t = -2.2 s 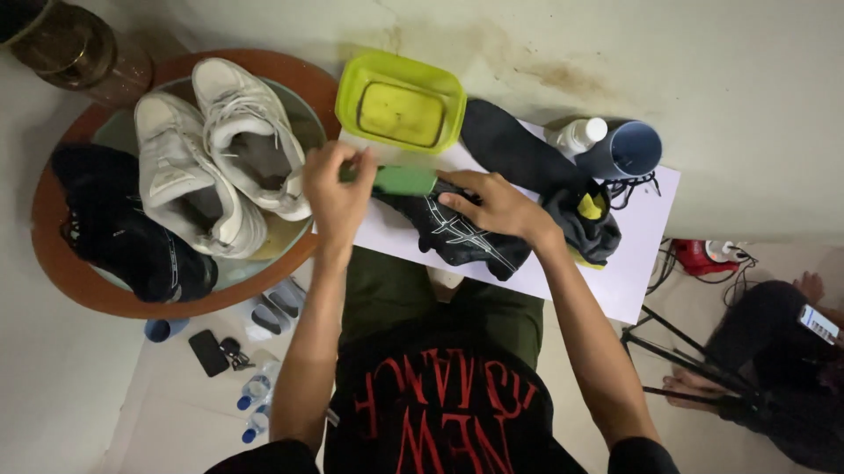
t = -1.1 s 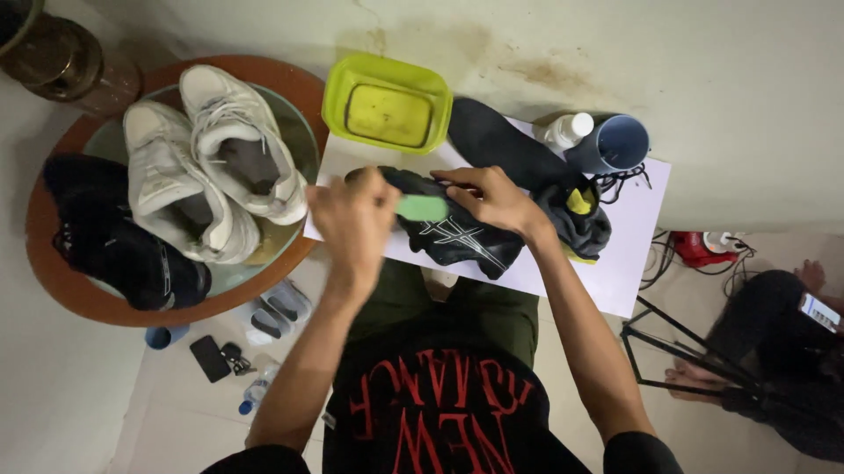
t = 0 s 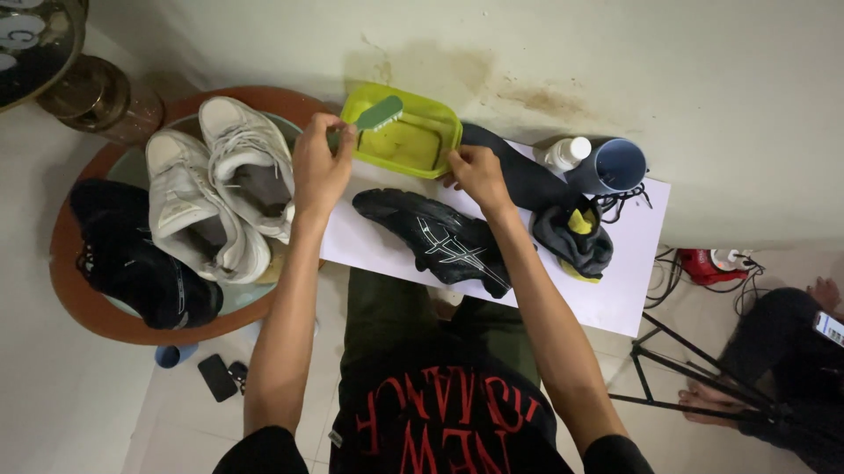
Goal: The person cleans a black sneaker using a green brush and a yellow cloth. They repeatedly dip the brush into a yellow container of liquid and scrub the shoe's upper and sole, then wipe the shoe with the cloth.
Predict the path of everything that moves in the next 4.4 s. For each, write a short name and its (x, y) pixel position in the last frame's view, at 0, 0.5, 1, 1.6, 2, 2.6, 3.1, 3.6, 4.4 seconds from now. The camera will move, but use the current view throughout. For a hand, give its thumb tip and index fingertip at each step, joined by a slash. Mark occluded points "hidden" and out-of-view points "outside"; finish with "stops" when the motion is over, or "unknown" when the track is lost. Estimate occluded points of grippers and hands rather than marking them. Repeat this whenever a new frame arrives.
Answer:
green brush: (369, 120) (382, 117) (402, 125) (449, 131) (571, 131) (485, 97) (364, 71) (353, 78) (364, 106)
blue cup: (612, 167) (612, 167) (612, 167) (612, 167) (618, 171) (628, 150) (430, 118) (422, 133) (426, 133)
left hand: (352, 126)/(343, 128) (370, 122)/(359, 119) (387, 123)/(377, 120) (433, 130)/(419, 126) (558, 163)/(540, 154) (472, 136)/(463, 132) (364, 114)/(374, 120) (366, 126)/(373, 119) (354, 148)/(361, 138)
right hand: (451, 155)/(443, 166) (452, 154)/(445, 168) (452, 157)/(446, 171) (598, 173)/(603, 152) (579, 191)/(659, 150) (579, 161)/(683, 122) (431, 152)/(435, 70) (429, 159)/(410, 87) (430, 165)/(415, 90)

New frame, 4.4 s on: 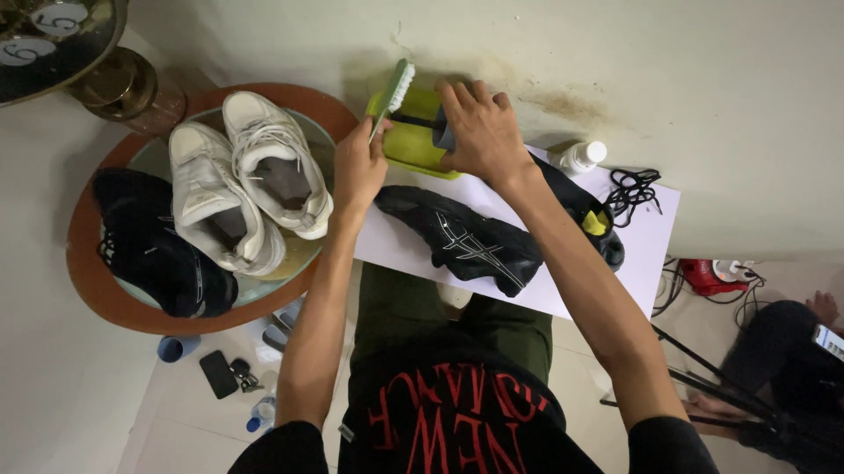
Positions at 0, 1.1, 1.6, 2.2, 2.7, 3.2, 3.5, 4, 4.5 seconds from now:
green brush: (393, 96) (382, 99) (372, 94) (395, 65) (511, 80) (477, 86) (446, 111) (402, 118) (420, 125)
blue cup: (448, 126) (476, 129) (479, 121) (449, 98) (603, 129) (668, 171) (634, 170) (629, 169) (621, 172)
thin black brush handle: (414, 121) (415, 122) (401, 118) (422, 94) (604, 111) (697, 192) (648, 191) (618, 159) (609, 159)
left hand: (380, 137)/(388, 127) (386, 119)/(376, 137) (375, 117)/(370, 133) (404, 94)/(398, 92) (493, 107)/(496, 101) (458, 106)/(468, 106) (442, 124)/(430, 113) (389, 130)/(388, 118) (409, 118)/(397, 133)
right hand: (451, 158)/(443, 84) (450, 163)/(454, 97) (457, 133)/(444, 105) (452, 137)/(453, 57) (561, 150)/(645, 94) (633, 167)/(713, 150) (597, 176)/(666, 151) (590, 181)/(665, 150) (580, 207)/(597, 191)

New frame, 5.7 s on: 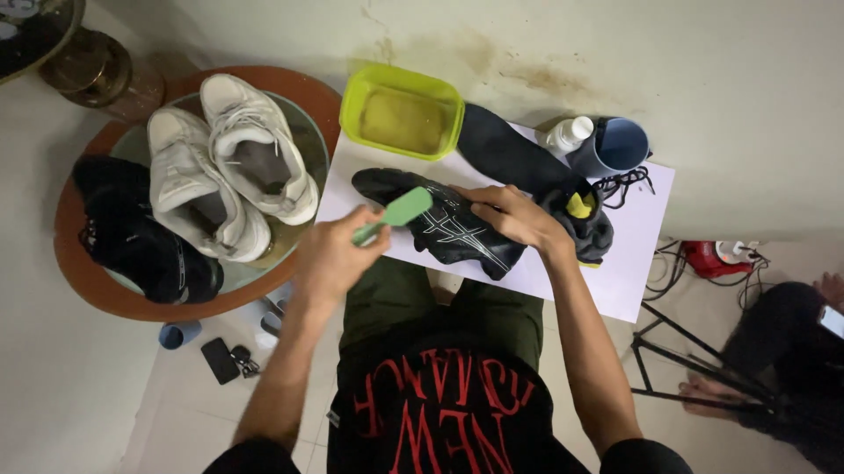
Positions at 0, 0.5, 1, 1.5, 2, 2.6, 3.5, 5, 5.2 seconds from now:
green brush: (397, 213) (446, 230) (451, 236) (398, 216) (437, 228) (431, 219) (362, 192) (406, 111) (410, 111)
left hand: (389, 232)/(376, 225) (433, 248)/(427, 231) (435, 255)/(432, 237) (382, 232)/(376, 219) (428, 252)/(420, 236) (420, 235)/(413, 227) (357, 213)/(356, 209) (383, 103)/(391, 111) (383, 96)/(381, 108)

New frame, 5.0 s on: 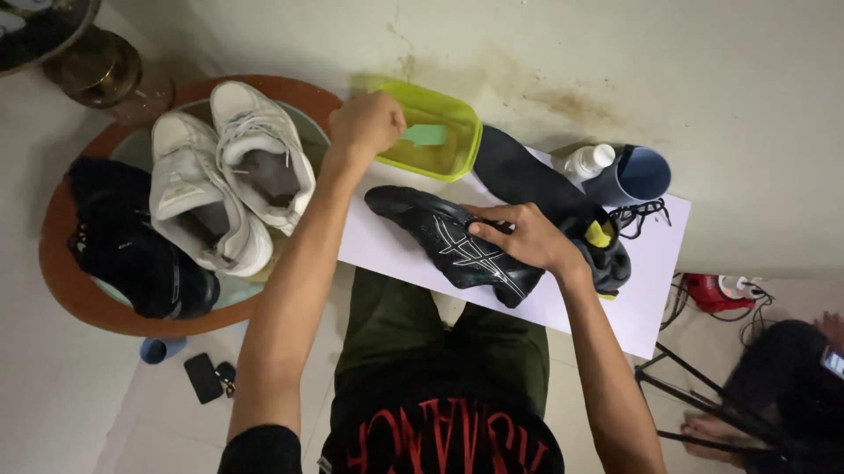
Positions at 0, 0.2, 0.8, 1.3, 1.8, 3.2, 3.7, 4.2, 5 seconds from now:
green brush: (415, 134) (419, 135) (395, 128) (394, 222) (428, 236) (391, 225) (388, 224) (418, 233) (446, 254)
left hand: (393, 125)/(400, 134) (393, 118)/(390, 130) (377, 137)/(374, 137) (385, 239)/(379, 229) (418, 253)/(412, 253) (382, 244)/(379, 246) (379, 243)/(376, 245) (406, 249)/(403, 251) (431, 270)/(427, 267)
right hand: (471, 232)/(470, 219) (475, 228)/(470, 212) (474, 230)/(467, 219) (486, 225)/(476, 225) (484, 220)/(477, 229) stops

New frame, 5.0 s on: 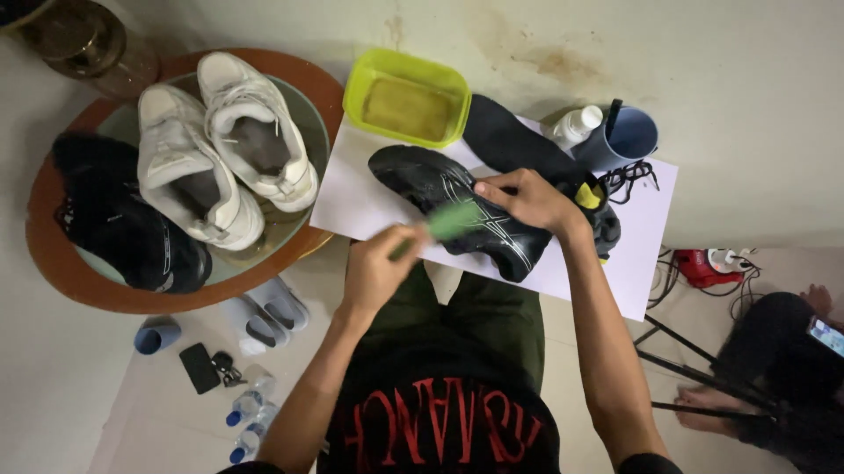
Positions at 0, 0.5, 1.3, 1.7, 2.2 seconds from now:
green brush: (442, 225) (393, 119) (386, 85) (420, 149) (438, 210)
left hand: (427, 241)/(423, 238) (386, 134)/(373, 137) (366, 84)/(363, 90) (393, 161)/(393, 166) (427, 227)/(420, 227)

